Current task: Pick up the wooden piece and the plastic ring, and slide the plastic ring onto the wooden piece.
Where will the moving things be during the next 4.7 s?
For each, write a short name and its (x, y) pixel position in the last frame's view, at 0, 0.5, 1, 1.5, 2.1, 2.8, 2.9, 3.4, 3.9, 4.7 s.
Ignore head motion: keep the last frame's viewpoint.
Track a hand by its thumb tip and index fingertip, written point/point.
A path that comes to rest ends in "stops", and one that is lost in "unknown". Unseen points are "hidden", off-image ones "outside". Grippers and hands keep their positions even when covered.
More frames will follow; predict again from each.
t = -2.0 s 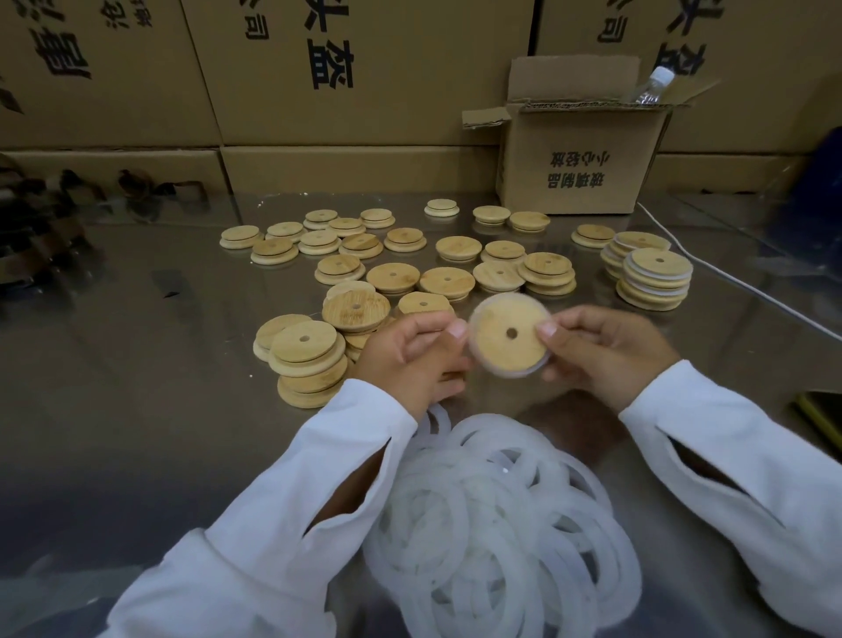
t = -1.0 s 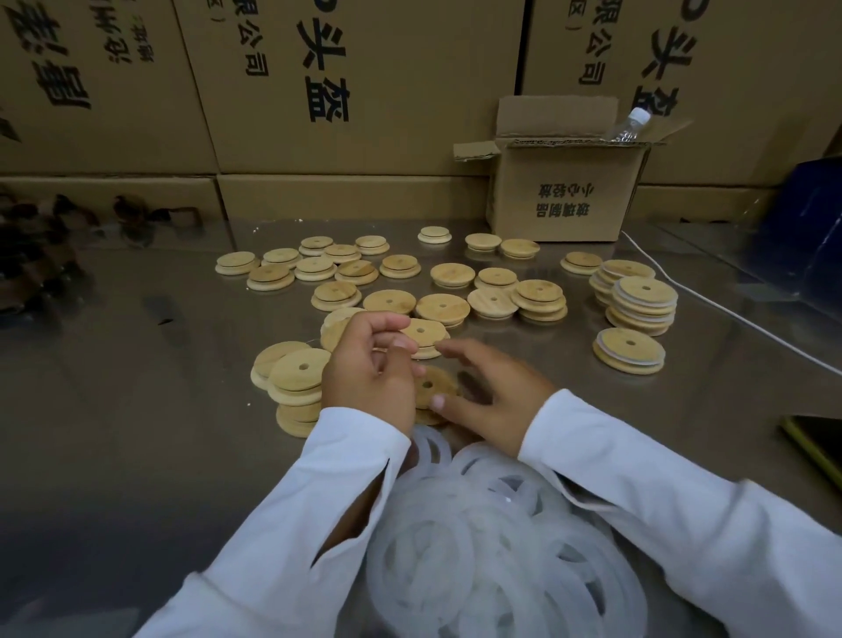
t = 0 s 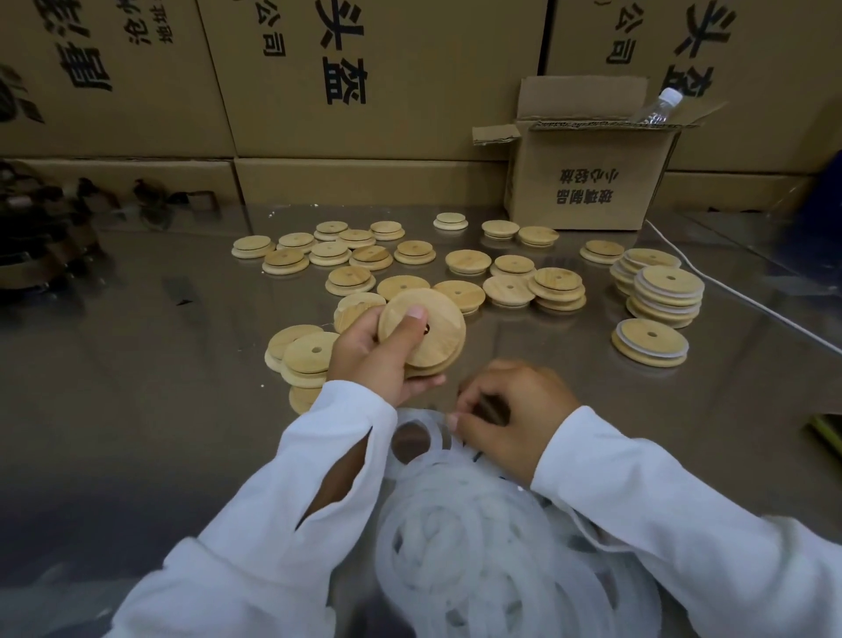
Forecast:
round wooden lid: (422, 332) (388, 311) (460, 361) (465, 371) (461, 355) (461, 347) (465, 353) (459, 348) (457, 335) (459, 355)
translucent plastic ring: (451, 449) (478, 351) (468, 352) (465, 359) (462, 349) (460, 338) (465, 347) (458, 345) (454, 332) (463, 357)
left hand: (418, 307)/(425, 311) (380, 290)/(383, 285) (424, 305)/(452, 316) (450, 332)/(474, 333) (450, 325)/(466, 320) (453, 323)/(460, 315) (463, 341)/(464, 322) (462, 333)/(461, 316) (455, 323)/(451, 310) (466, 338)/(466, 324)
right hand: (437, 416)/(450, 422) (497, 336)/(502, 340) (491, 333)/(496, 329) (485, 335)/(487, 341) (494, 331)/(493, 339) (493, 333)/(495, 338) (497, 332)/(499, 338) (488, 329)/(494, 336) (488, 324)/(495, 329) (489, 330)/(493, 338)

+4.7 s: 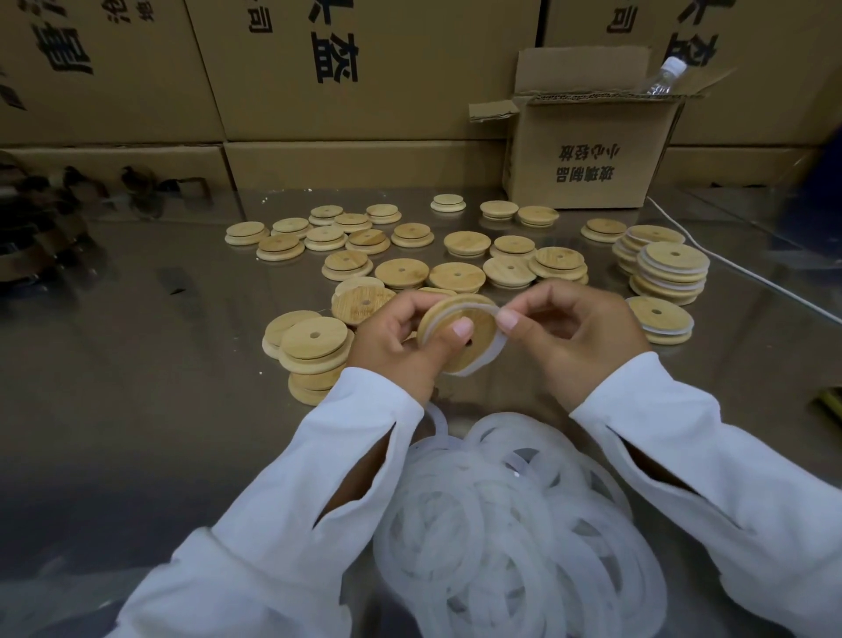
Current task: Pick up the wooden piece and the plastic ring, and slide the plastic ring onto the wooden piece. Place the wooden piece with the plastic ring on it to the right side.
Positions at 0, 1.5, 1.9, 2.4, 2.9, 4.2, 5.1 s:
round wooden lid: (462, 335) (454, 338) (449, 333) (451, 323) (450, 327) (677, 299) (679, 301)
translucent plastic ring: (466, 338) (458, 340) (452, 335) (453, 323) (452, 329) (678, 304) (680, 304)
round wooden lid: (433, 297) (433, 297) (433, 297) (433, 297) (433, 297) (433, 297) (457, 309)
left hand: (468, 319)/(468, 304) (458, 313)/(463, 306) (445, 307)/(452, 298) (441, 300)/(452, 291) (437, 304)/(448, 296) (454, 315)/(455, 304) (462, 307)/(432, 278)
right hand: (492, 310)/(497, 318) (491, 329)/(499, 339) (488, 333)/(496, 342) (485, 321)/(493, 332) (489, 327)/(490, 325) (689, 288)/(737, 303) (674, 278)/(688, 262)

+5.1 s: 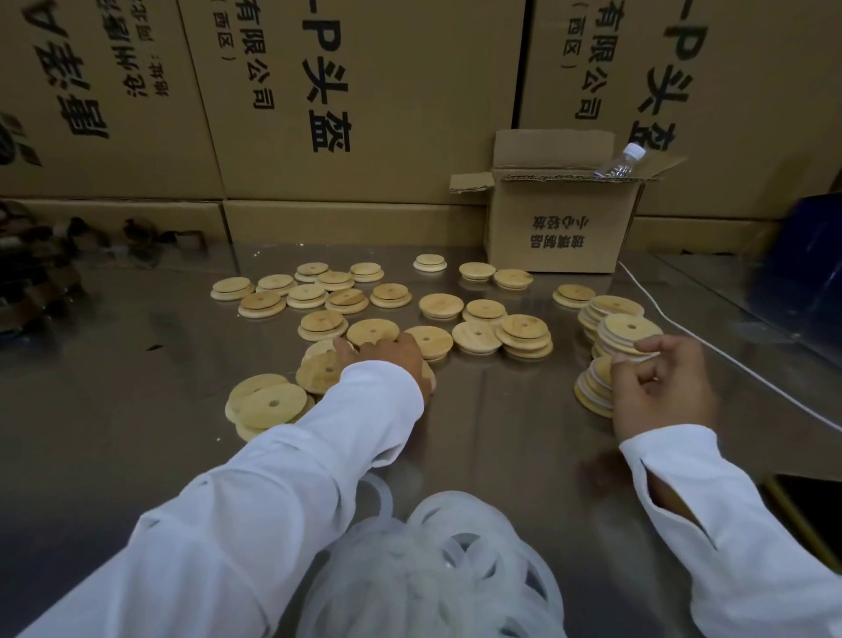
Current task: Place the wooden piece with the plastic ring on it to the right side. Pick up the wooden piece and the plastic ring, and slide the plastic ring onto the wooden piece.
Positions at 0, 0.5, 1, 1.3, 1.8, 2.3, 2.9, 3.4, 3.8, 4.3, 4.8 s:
round wooden lid: (418, 378) (446, 409) (411, 413) (403, 405) (405, 413) (437, 450) (440, 445) (431, 432) (429, 418) (423, 412) (419, 407)
translucent plastic ring: hidden hidden hidden (451, 524) (439, 443) (435, 440) (443, 435) (435, 426) (429, 413) (427, 404) (424, 403)
left hand: (427, 373)/(401, 343) (475, 444)/(467, 359) (414, 401)/(432, 395) (393, 389)/(417, 381) (403, 396)/(426, 379) (435, 423)/(460, 402) (431, 408)/(458, 406) (419, 402)/(445, 392) (413, 386)/(432, 384) (405, 395)/(422, 378) (397, 392)/(417, 374)
right hand: (621, 357)/(633, 343) (472, 383)/(466, 419) (465, 385)/(440, 425) (433, 497)/(446, 494) (452, 406)/(462, 408) (443, 404)/(455, 406) (456, 399)/(457, 396) (452, 395)/(453, 394) (456, 408)/(464, 409) (459, 397)/(460, 406) (453, 406)/(456, 414)

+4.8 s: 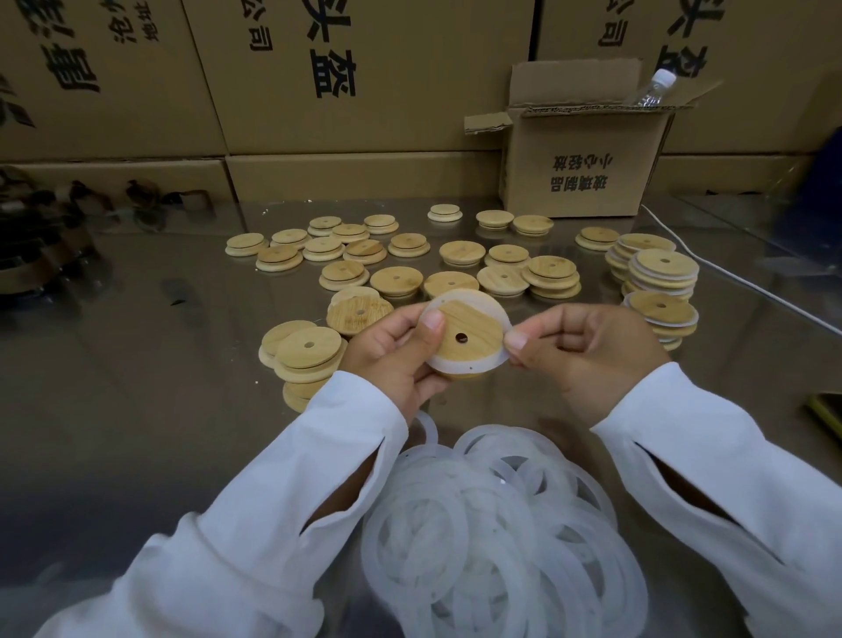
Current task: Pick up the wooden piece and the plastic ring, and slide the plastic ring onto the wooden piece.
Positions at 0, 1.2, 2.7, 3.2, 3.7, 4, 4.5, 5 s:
round wooden lid: (463, 335) (468, 372) (463, 353) (480, 355) (462, 375) (456, 372) stops
translucent plastic ring: (467, 332) (468, 372) (465, 356) (481, 355) (463, 374) (460, 372) (448, 369) (452, 369)
left hand: (441, 320)/(457, 305) (468, 356)/(471, 340) (460, 347)/(461, 328) (475, 350)/(466, 335) (473, 349)/(481, 337) (466, 345)/(476, 333) (455, 339)/(460, 333) (461, 341)/(464, 335)
right hand: (497, 334)/(502, 340) (486, 348)/(493, 339) (491, 338)/(503, 340) (511, 331)/(511, 336) (490, 348)/(495, 356) (493, 348)/(499, 358) (470, 365)/(485, 362) (488, 357)/(494, 369)

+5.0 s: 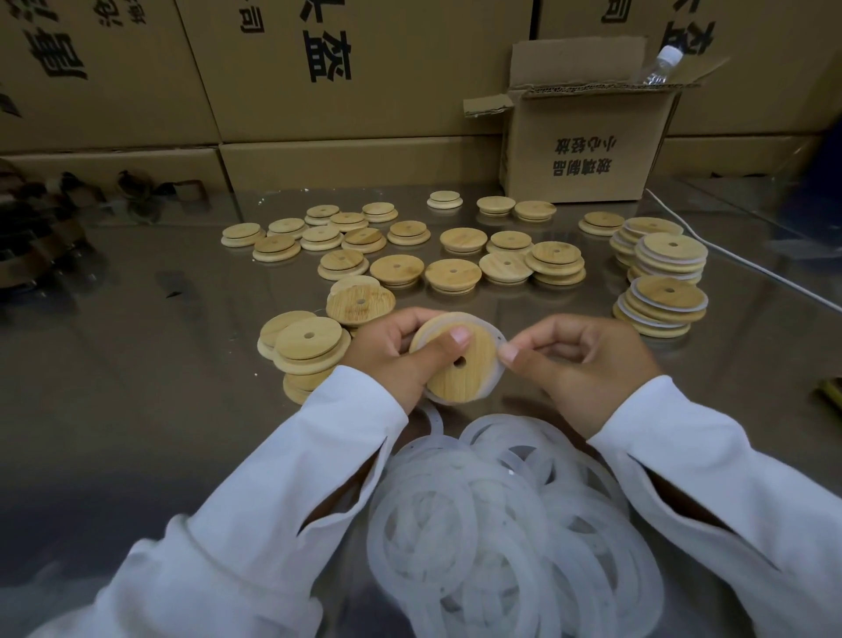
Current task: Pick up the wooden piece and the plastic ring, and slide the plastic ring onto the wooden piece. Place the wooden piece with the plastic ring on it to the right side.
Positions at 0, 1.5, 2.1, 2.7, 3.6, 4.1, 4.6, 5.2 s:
round wooden lid: (457, 358) (509, 344) (619, 345) (638, 342) stops
translucent plastic ring: (459, 358) (508, 345) (618, 346) (641, 346) stops
round wooden lid: (311, 342) (311, 342) (311, 342) (310, 325) (453, 362) (423, 351) (453, 358) (502, 407)
translucent plastic ring: hidden hidden hidden hidden hidden (501, 448) (490, 373) (491, 383)
left hand: (466, 329)/(469, 323) (453, 327)/(458, 310) (410, 330)/(430, 320) (342, 315)/(298, 285) (449, 329)/(454, 339) (410, 310)/(412, 335) (443, 319)/(456, 327) (477, 342)/(504, 355)
right hand: (494, 345)/(500, 357) (540, 330)/(545, 338) (651, 323)/(667, 327) (642, 299)/(637, 298) (474, 352)/(478, 344) (466, 415)/(480, 419) (494, 333)/(504, 330) (488, 336)/(496, 328)

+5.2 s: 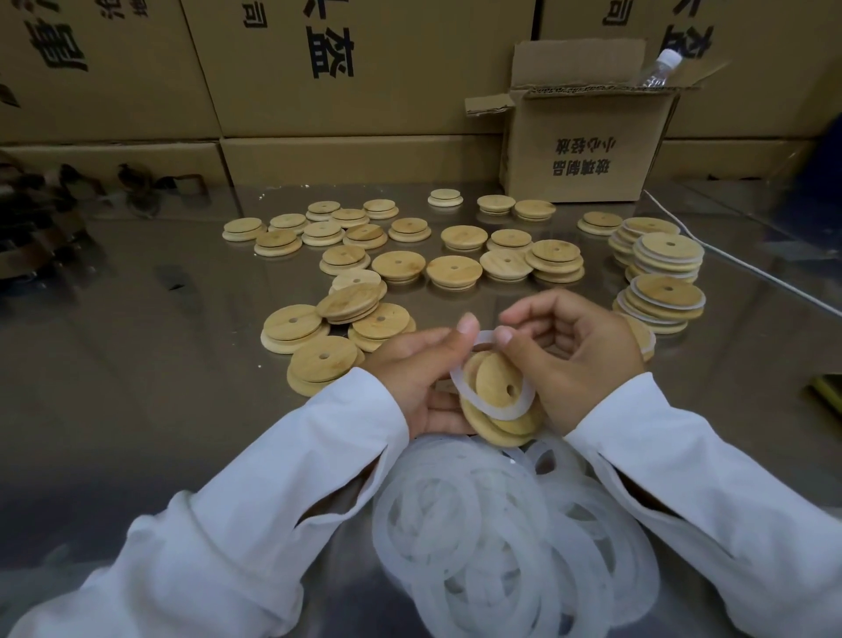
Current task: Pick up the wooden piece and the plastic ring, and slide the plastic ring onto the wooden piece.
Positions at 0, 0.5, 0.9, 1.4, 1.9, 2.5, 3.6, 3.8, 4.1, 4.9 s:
round wooden lid: (504, 397) (488, 377) (480, 365) (479, 358) (479, 368) (470, 362) (465, 336) (464, 332) (468, 335) (475, 349)
translucent plastic ring: (493, 375) (484, 369) (476, 363) (477, 359) (479, 355) (474, 350) (470, 336) (471, 334) (472, 336) (476, 349)
left hand: (480, 334)/(506, 348) (472, 362)/(480, 331) (472, 355)/(477, 321) (467, 346)/(478, 320) (466, 349)/(481, 325) (459, 341)/(472, 314) (457, 322)/(474, 290) (451, 317)/(466, 287) (449, 321)/(464, 294) (483, 340)/(480, 315)
right hand: (490, 330)/(499, 321) (494, 328)/(502, 319) (493, 327)/(500, 334) (500, 321)/(503, 333) (505, 315)/(510, 327) (503, 314)/(506, 327) (507, 315)/(511, 324) (506, 314)/(512, 322) (500, 319)/(506, 329) (502, 321)/(511, 325)

